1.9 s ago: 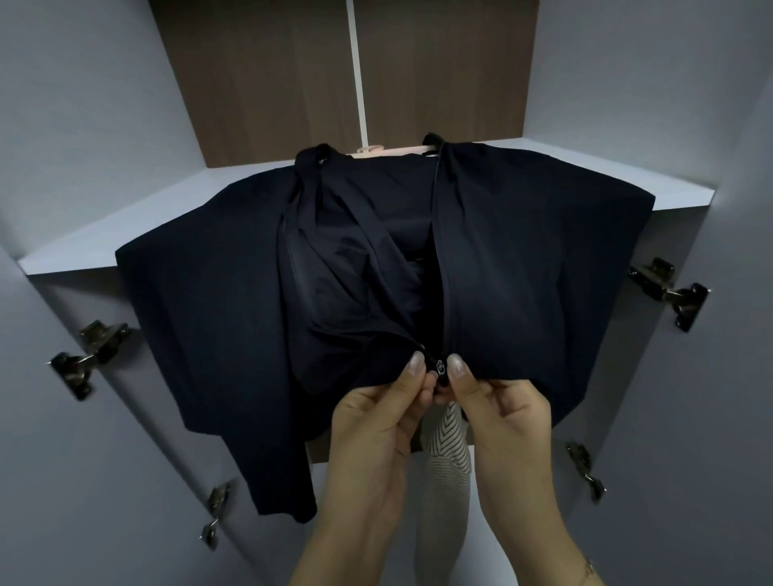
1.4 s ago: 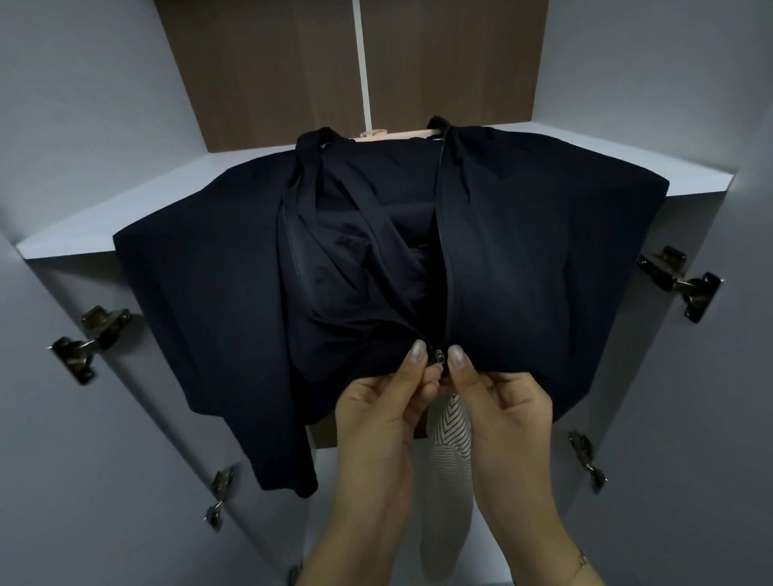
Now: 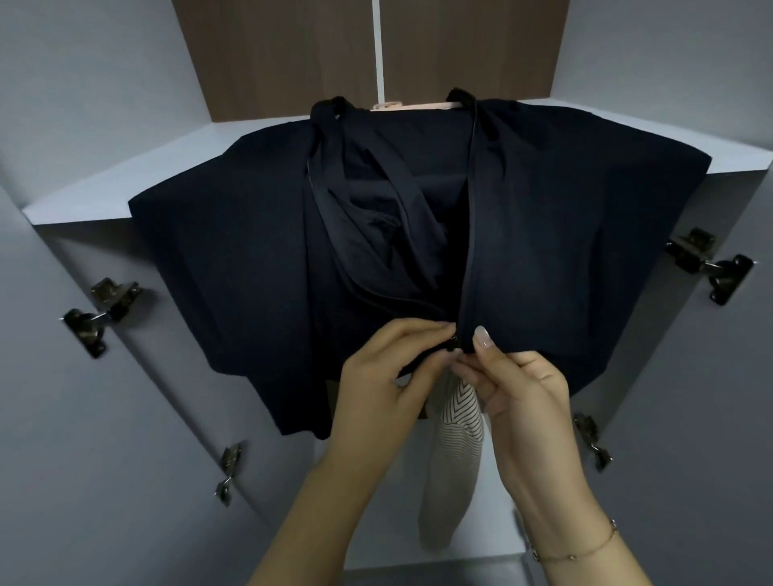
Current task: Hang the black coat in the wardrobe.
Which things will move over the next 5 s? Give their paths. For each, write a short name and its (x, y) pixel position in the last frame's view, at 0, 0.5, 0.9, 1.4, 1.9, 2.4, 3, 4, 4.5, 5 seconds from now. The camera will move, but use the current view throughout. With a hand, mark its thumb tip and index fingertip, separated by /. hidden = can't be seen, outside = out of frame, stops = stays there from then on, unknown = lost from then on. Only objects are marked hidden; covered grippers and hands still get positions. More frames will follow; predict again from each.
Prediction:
black zip-up coat: (411, 242) (404, 243) (408, 250) (413, 244) (414, 249) (414, 246) (416, 246) (418, 276) (408, 275) (411, 262)
left hand: (442, 346)/(448, 322) (444, 334)/(450, 330) (459, 346)/(471, 334) (449, 357)/(456, 366) (432, 383)/(448, 401) (437, 352)/(443, 348) (441, 346)/(450, 349) (437, 222)/(437, 231) (423, 165)/(419, 177) (426, 137)/(423, 148)
right hand: (479, 333)/(479, 355) (478, 339)/(466, 352) (490, 336)/(468, 358) (472, 353)/(470, 385) (474, 344)/(471, 374) (464, 359)/(457, 380) (454, 370)/(475, 408) (501, 325)/(540, 386) (444, 298)/(483, 329) (428, 184)/(454, 201)

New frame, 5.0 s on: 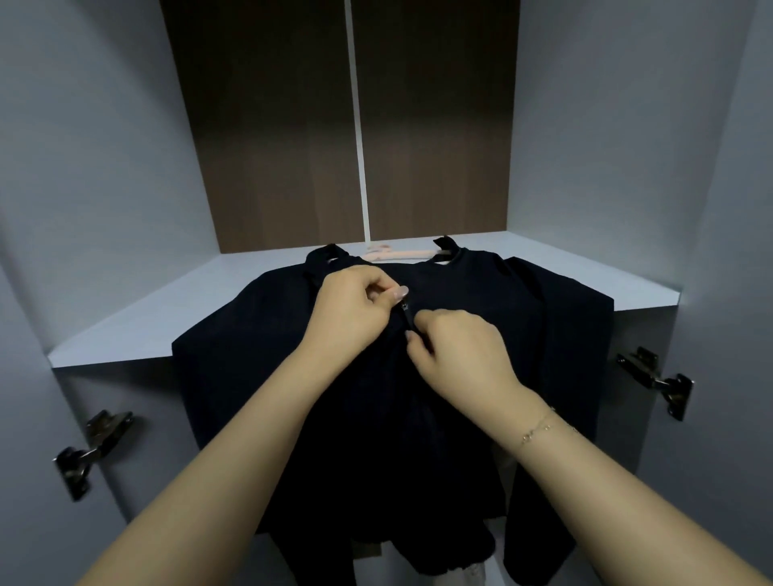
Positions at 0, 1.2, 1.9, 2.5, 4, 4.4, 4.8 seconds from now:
black zip-up coat: (393, 393) (386, 384) (380, 378) (384, 387) outside outside outside
pink plastic hanger: (393, 254) hidden hidden hidden (543, 426) (566, 436) (535, 435)
left hand: (401, 289)/(399, 297) (384, 253)/(385, 263) (362, 236)/(366, 243) (329, 283)/(310, 296) (367, 512)/(366, 510) (281, 464)/(297, 481) (326, 442)/(334, 429)
right hand: (404, 327)/(426, 341) (389, 269)/(403, 274) (384, 276)/(400, 287) (393, 318)/(415, 324) (565, 466)/(569, 501) (589, 470)/(589, 497) (556, 468)/(551, 486)

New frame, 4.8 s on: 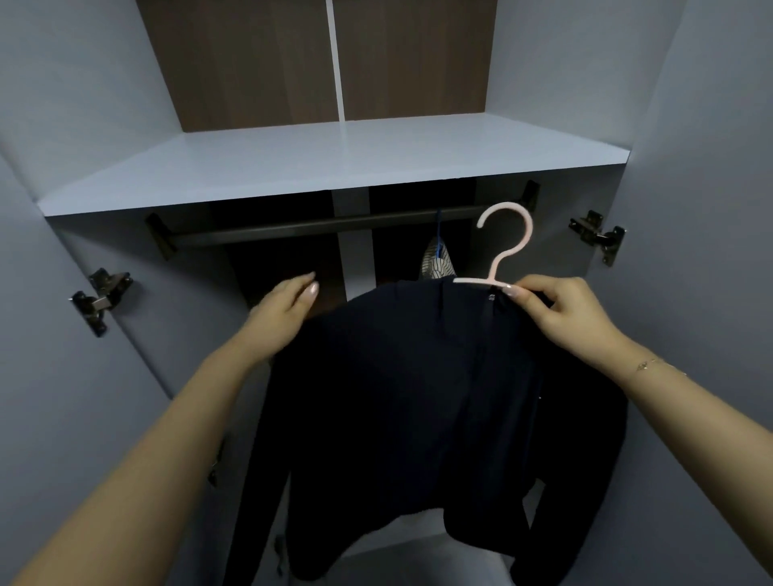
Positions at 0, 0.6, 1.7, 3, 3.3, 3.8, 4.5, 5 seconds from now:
black zip-up coat: (441, 405) (458, 397) (583, 458) (541, 390) (589, 463) (569, 536) (421, 317) (444, 320)
pink plastic hanger: (493, 275) (436, 282) (570, 343) (559, 291) (565, 344) (503, 401) (455, 222) (455, 234)
striped shirt on a blue hanger: (437, 262) (437, 262) (451, 310) (486, 293) (508, 294) (484, 304) stops
left hand: (316, 286)/(322, 281) (388, 296)/(397, 307) (441, 328)/(445, 320) (488, 319)/(494, 288) (512, 316)/(518, 292) (448, 336)/(451, 322) (379, 259)/(386, 225) (384, 277)/(388, 239)
right hand: (506, 287)/(501, 303) (563, 344)/(556, 374) (590, 380)/(592, 394) (560, 323)/(566, 334) (568, 384)/(581, 397) (521, 439)/(531, 447) (454, 241)/(454, 256) (458, 263)/(465, 267)

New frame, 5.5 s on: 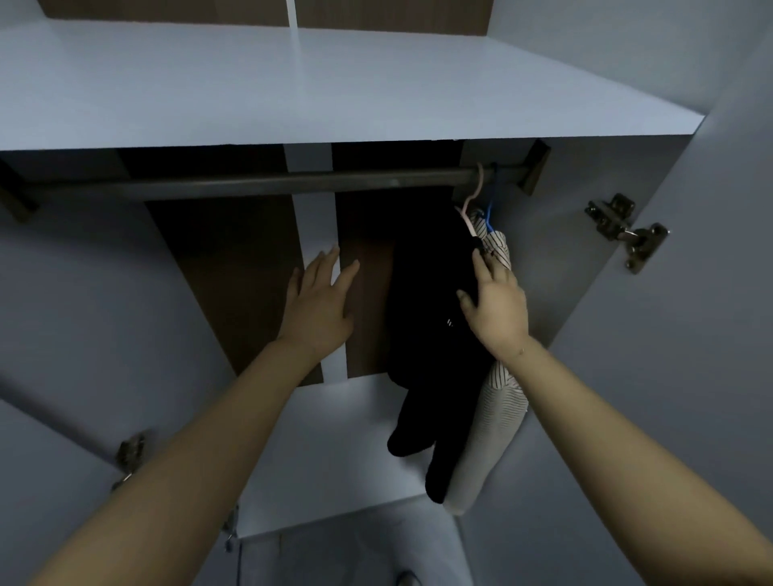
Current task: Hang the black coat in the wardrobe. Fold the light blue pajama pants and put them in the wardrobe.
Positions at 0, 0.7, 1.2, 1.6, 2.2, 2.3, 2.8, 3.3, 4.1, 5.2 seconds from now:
black zip-up coat: (432, 332) (435, 383) hidden hidden hidden hidden hidden hidden hidden hidden
left hand: (348, 308)/(353, 257) outside unknown
right hand: (463, 295)/(477, 251) (306, 552)/(283, 477) outside unknown

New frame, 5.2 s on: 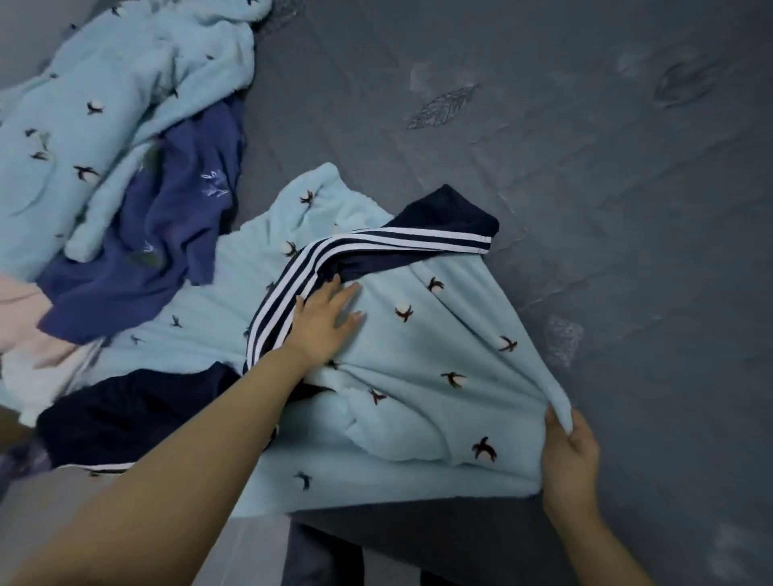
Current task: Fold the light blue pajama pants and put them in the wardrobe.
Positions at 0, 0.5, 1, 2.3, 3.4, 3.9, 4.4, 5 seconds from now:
light blue pajama pants: (386, 362) (400, 391) (400, 391) (401, 381) (621, 430) outside outside outside
navy track pants with white stripes: (290, 308) (311, 372) (207, 290) (247, 251) stops
left hand: (360, 311)/(357, 281) (337, 370)/(285, 347) (147, 221)/(141, 212) (372, 216)/(348, 225) (772, 333)/(721, 318) outside outside (734, 400)/(768, 375)
right hand: (550, 408)/(532, 408) (513, 383)/(523, 339) (178, 325)/(206, 234) (493, 284)/(513, 285) outside outside outside outside

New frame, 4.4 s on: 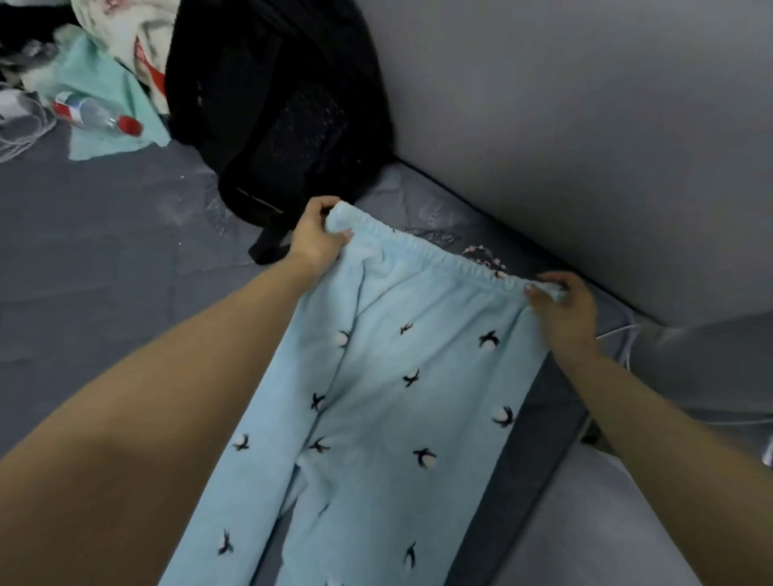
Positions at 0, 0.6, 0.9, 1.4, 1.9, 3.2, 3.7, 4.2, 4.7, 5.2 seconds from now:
light blue pajama pants: (368, 423) (324, 486) (288, 556) outside outside (200, 563) (297, 480) (293, 442) (294, 446) (269, 491)
left hand: (349, 230)/(340, 202) (223, 492)/(217, 447) outside outside outside outside (206, 377)/(209, 362) (179, 347)/(180, 347) (280, 366)/(250, 342) (322, 448)/(310, 413)
right hand: (528, 286)/(539, 283) (343, 469)/(345, 419) outside/(223, 565) outside outside (213, 568)/(195, 536) (350, 287)/(332, 266) (330, 251)/(321, 236) (328, 290)/(318, 263) (424, 394)/(406, 382)

